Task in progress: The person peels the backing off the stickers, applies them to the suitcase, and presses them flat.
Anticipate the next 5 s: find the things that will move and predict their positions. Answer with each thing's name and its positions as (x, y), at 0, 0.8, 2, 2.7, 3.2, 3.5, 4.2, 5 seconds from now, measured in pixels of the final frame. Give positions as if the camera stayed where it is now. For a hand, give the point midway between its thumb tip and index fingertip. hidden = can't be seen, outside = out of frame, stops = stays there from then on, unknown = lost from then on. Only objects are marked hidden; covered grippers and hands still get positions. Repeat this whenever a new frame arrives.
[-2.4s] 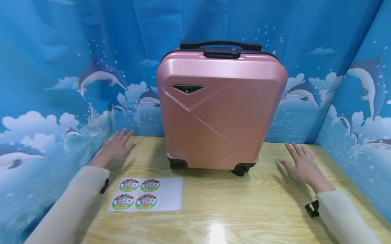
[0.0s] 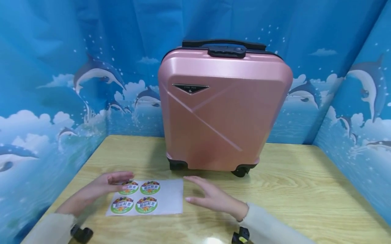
white sticker sheet: (147, 197) (148, 194) (159, 194) (188, 197) (209, 202) (217, 202) (222, 203) (222, 203)
round colorful fruit sticker: (128, 188) (129, 186) (140, 184) (168, 188) (187, 191) (195, 192) (199, 192) (198, 192)
left hand: (129, 180) (130, 186) (140, 195) (168, 198) (188, 201) (196, 200) (200, 201) (191, 188)
right hand: (184, 188) (171, 193) (181, 194) (212, 196) (232, 201) (240, 201) (244, 202) (231, 196)

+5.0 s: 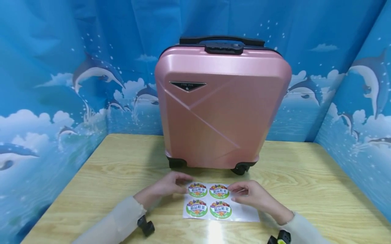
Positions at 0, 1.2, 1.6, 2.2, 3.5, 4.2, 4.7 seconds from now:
white sticker sheet: (221, 201) (219, 201) (220, 200) (220, 199) (216, 209) stops
right hand: (230, 195) (197, 190) (195, 191) (195, 193) (199, 190) stops

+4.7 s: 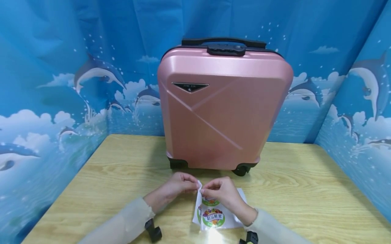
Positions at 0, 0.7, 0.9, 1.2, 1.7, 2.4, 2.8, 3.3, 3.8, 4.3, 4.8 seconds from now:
round colorful fruit sticker: (203, 193) (203, 195) (204, 195) (204, 194) (205, 194) (203, 194) (204, 194) (206, 197) (205, 194) (210, 192) (214, 193)
left hand: (199, 187) (199, 188) (200, 188) (200, 188) (201, 189) (200, 188) (200, 188) (199, 188) (196, 188) (192, 187) (188, 189)
right hand: (200, 192) (201, 192) (201, 192) (202, 190) (201, 191) (201, 192) (201, 193) (203, 195) (205, 196) (215, 195) (221, 196)

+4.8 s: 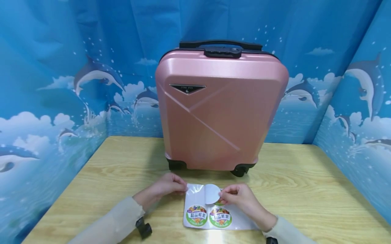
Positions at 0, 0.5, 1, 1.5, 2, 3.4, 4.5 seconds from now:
round colorful fruit sticker: (213, 194) (217, 191) (217, 188) (217, 184) (213, 180) (213, 175) (218, 171)
left hand: (187, 189) (184, 188) (180, 188) (181, 182) (195, 177) (211, 173) (211, 175)
right hand: (219, 196) (227, 193) (228, 191) (227, 188) (223, 184) (215, 181) (214, 181)

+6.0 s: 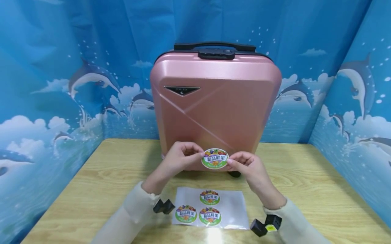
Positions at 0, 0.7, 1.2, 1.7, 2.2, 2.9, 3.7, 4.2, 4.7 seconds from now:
round colorful fruit sticker: (215, 159) (227, 134) (233, 120) (237, 112) (238, 106) (240, 103) (240, 99) stops
left hand: (204, 156) (212, 132) (219, 118) (222, 111) (224, 107) (226, 102) (226, 100) stops
right hand: (227, 161) (240, 136) (247, 122) (252, 114) (251, 110) (254, 106) (254, 102) stops

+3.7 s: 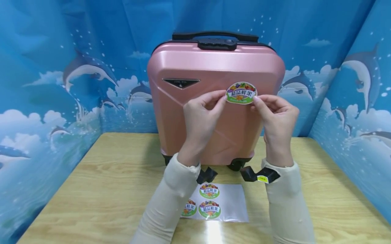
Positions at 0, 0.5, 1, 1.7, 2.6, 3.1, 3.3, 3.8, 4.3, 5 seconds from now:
left hand: (227, 93) (227, 93) (226, 91) (226, 91) (223, 92) (227, 93) (229, 93) (232, 92) (243, 90) (253, 95)
right hand: (256, 96) (254, 95) (254, 94) (254, 93) (255, 94) (254, 94) (255, 93) (254, 93) (255, 94) (252, 109)

